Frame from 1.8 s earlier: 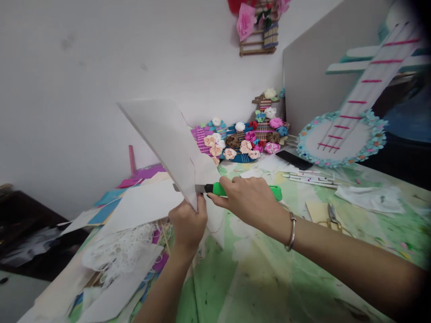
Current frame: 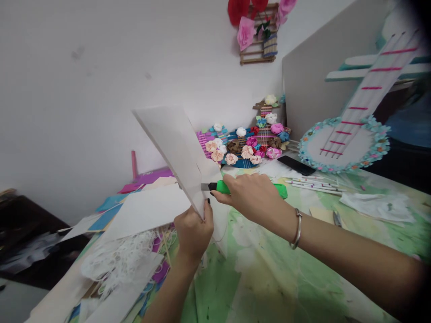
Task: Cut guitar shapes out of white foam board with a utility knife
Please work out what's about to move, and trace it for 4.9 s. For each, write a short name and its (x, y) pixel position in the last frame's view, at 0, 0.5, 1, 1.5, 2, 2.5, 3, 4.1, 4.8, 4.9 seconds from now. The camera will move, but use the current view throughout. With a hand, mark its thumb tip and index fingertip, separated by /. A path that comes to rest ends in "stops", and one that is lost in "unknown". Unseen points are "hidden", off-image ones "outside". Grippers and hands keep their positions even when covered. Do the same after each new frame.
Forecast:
green utility knife: (226, 188) (220, 181) (218, 179) (227, 176) (230, 173) (224, 177) (226, 177) (225, 175) (234, 180) (245, 180)
left hand: (207, 202)/(204, 210) (207, 203)/(205, 209) (204, 201)/(203, 209) (209, 201)/(206, 208) (210, 202)/(208, 211) (210, 202)/(208, 209) (201, 198)/(202, 214) (203, 189)/(199, 206) (199, 187)/(195, 194) (195, 184)/(191, 188)
right hand: (215, 193)/(235, 191) (208, 185)/(226, 183) (208, 183)/(225, 182) (217, 182)/(235, 180) (220, 181)/(235, 173) (214, 183)/(232, 179) (215, 181)/(232, 180) (214, 180)/(232, 177) (225, 183)/(243, 186) (235, 186)/(253, 190)

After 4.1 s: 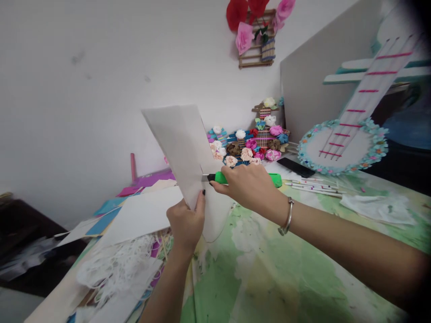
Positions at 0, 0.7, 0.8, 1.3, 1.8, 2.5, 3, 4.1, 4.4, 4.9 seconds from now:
white foam board guitar shape: (201, 179) (202, 182) (203, 184) (217, 191) (221, 188) (225, 182) (189, 170) (199, 158) (197, 163) (173, 175)
green utility knife: (225, 179) (234, 183) (245, 183) (250, 163) (259, 164) (265, 163) (274, 153) (261, 165) (258, 168) (266, 160)
white foam board offcut: hidden hidden (154, 149) (154, 155) (167, 170) (207, 212) stops
left hand: (202, 193)/(198, 210) (198, 190)/(194, 198) (194, 188)/(190, 191) (189, 185)/(186, 185) (176, 186)/(181, 191) (188, 188)/(199, 190) (183, 185)/(180, 181) (191, 185)/(190, 195) (181, 183)/(182, 193) (184, 186)/(176, 178)
right hand: (214, 183)/(232, 180) (224, 186)/(242, 190) (235, 189)/(253, 194) (241, 172)/(242, 166) (246, 170)/(250, 167) (250, 167)/(255, 164) (256, 154)/(258, 155) (246, 172)/(257, 171) (244, 176)/(254, 175) (253, 159)/(247, 163)

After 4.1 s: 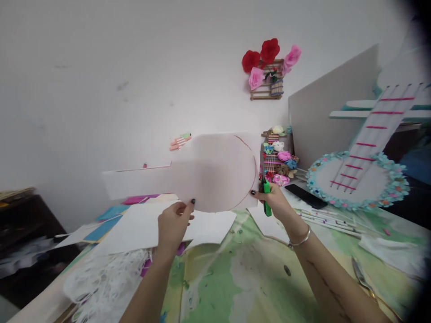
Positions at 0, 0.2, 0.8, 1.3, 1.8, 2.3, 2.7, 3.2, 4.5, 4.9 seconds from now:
white foam board guitar shape: (205, 175) (203, 179) (179, 189) (209, 195) (209, 217) (228, 205) (222, 250) (226, 276) (228, 284) (229, 283)
green utility knife: (266, 188) (262, 191) (270, 184) (269, 184) (259, 190) (258, 200) (269, 218) (284, 277) (286, 283) (289, 285)
left hand: (195, 200)/(192, 211) (186, 197)/(184, 208) (187, 200)/(181, 192) (254, 251)/(256, 247) (248, 226)/(245, 199) (232, 228)/(234, 199) (250, 262)/(247, 238) (260, 286)/(260, 263) (271, 296)/(269, 279) (273, 300)/(271, 279)
right hand: (250, 194)/(261, 194) (248, 198)/(258, 198) (258, 181)/(252, 185) (251, 183)/(262, 193) (244, 194)/(254, 203) (246, 201)/(242, 199) (267, 233)/(256, 220) (282, 289)/(274, 273) (290, 295)/(276, 270) (293, 296)/(279, 275)

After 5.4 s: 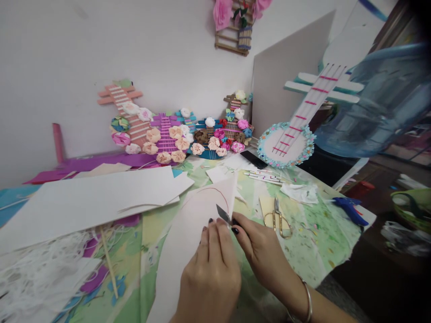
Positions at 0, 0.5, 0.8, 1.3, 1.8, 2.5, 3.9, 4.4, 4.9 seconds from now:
left hand: (222, 245)/(223, 226) (219, 249)/(222, 226) (219, 247)/(222, 225) (218, 248)/(221, 226) (217, 251)/(221, 226) (216, 254)/(221, 228) (219, 240)/(220, 218) (218, 246)/(221, 221) (215, 246)/(220, 221)
right hand: (234, 228)/(227, 218) (232, 226)/(224, 216) (235, 230)/(227, 217) (237, 234)/(230, 223) (235, 229)/(231, 224) (233, 223)/(230, 220) (232, 226)/(233, 226) (231, 225)/(232, 221) (232, 223)/(229, 212)

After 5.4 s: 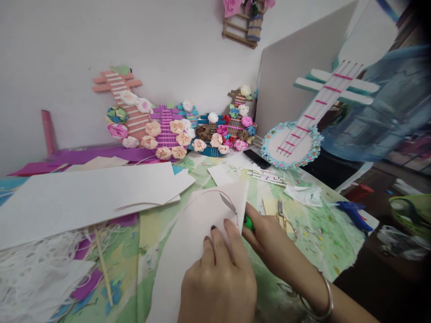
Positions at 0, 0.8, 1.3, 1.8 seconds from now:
white foam board guitar shape: (187, 247) (206, 211) (216, 236) (209, 235)
green utility knife: (247, 222) (236, 162) (235, 165) (234, 167)
left hand: (224, 255)/(229, 222) (243, 193)/(241, 168) (265, 210)/(248, 212) (256, 212)/(247, 217)
right hand: (238, 223)/(234, 212) (230, 172)/(231, 175) unknown

